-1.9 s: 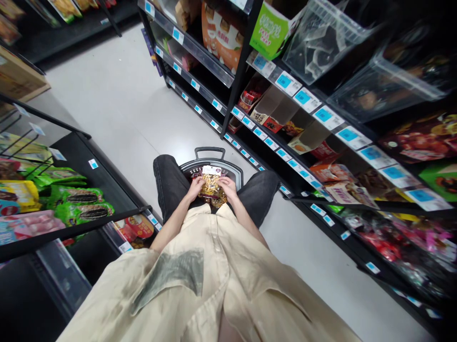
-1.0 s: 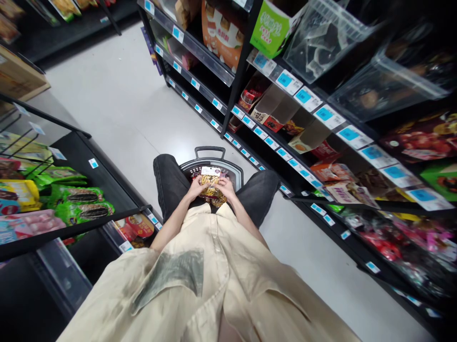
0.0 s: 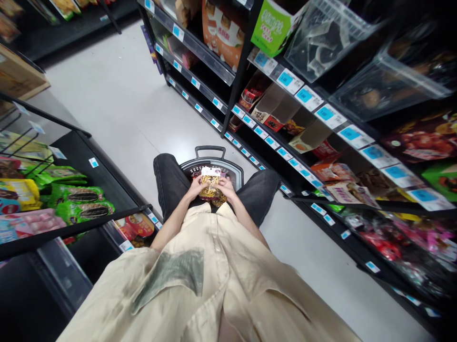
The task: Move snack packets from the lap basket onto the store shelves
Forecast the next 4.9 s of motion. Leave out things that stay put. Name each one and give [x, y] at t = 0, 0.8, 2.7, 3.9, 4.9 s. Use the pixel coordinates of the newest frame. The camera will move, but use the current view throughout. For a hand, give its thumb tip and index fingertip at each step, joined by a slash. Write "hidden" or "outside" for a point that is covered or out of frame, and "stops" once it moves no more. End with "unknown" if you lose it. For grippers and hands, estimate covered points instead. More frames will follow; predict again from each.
right hand: [212, 185]/[216, 181] [217, 180]/[218, 178] [222, 178]/[220, 177] [224, 176]/[223, 176] [216, 180]/[216, 177]

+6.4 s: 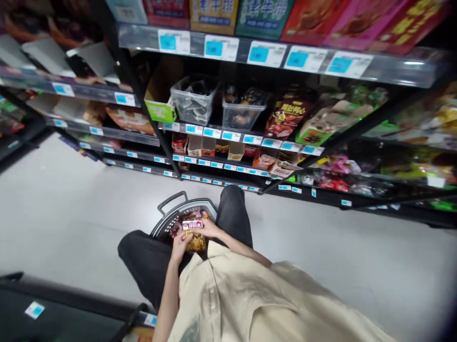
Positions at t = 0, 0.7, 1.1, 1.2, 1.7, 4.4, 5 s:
gold snack packet with pink-white header: [194, 235] [206, 231] [277, 165] [297, 161] [295, 160] [288, 163] [287, 164]
left hand: [193, 234]/[193, 231] [197, 238]/[197, 234] [196, 232]/[196, 231] [198, 235]/[198, 234] [198, 238]/[199, 236] [197, 240]/[199, 239] [198, 241]/[200, 240]
right hand: [192, 231]/[195, 231] [213, 233]/[210, 236] [282, 176]/[273, 167] [302, 167]/[290, 157] [305, 162]/[295, 154] [283, 157]/[284, 156] [293, 165]/[289, 166]

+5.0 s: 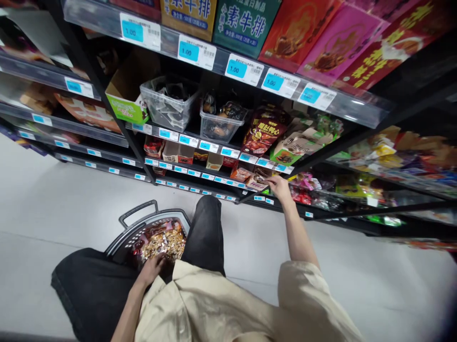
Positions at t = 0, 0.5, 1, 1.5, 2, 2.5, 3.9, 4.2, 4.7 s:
left hand: [164, 258]/[167, 256] [164, 258]/[166, 256] [164, 257]/[167, 256] [164, 258]/[167, 257] [163, 258]/[167, 256] [164, 258]/[167, 257] [162, 257]/[164, 240] [157, 247]/[160, 237] [140, 249]/[141, 244]

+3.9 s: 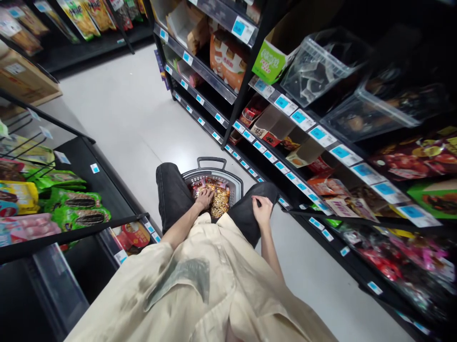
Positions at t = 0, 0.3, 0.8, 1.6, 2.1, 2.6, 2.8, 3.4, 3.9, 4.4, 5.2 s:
left hand: [208, 202]/[214, 193] [210, 193]/[215, 188] [203, 186]/[203, 183] [211, 190]/[212, 189] [214, 195]/[213, 190] [215, 196]/[214, 192] [215, 196]/[214, 191] [214, 196]/[215, 192] [212, 190]/[212, 187] [210, 190]/[211, 189] [212, 193]/[212, 191]
right hand: [255, 198]/[252, 198] [251, 196]/[247, 195] [218, 203]/[221, 185] [220, 194]/[221, 193] [223, 193]/[224, 191] [223, 194]/[224, 192] [223, 193]/[224, 192] [223, 193]/[225, 192] [218, 195]/[220, 194] [216, 197]/[218, 196] [221, 195]/[219, 193]

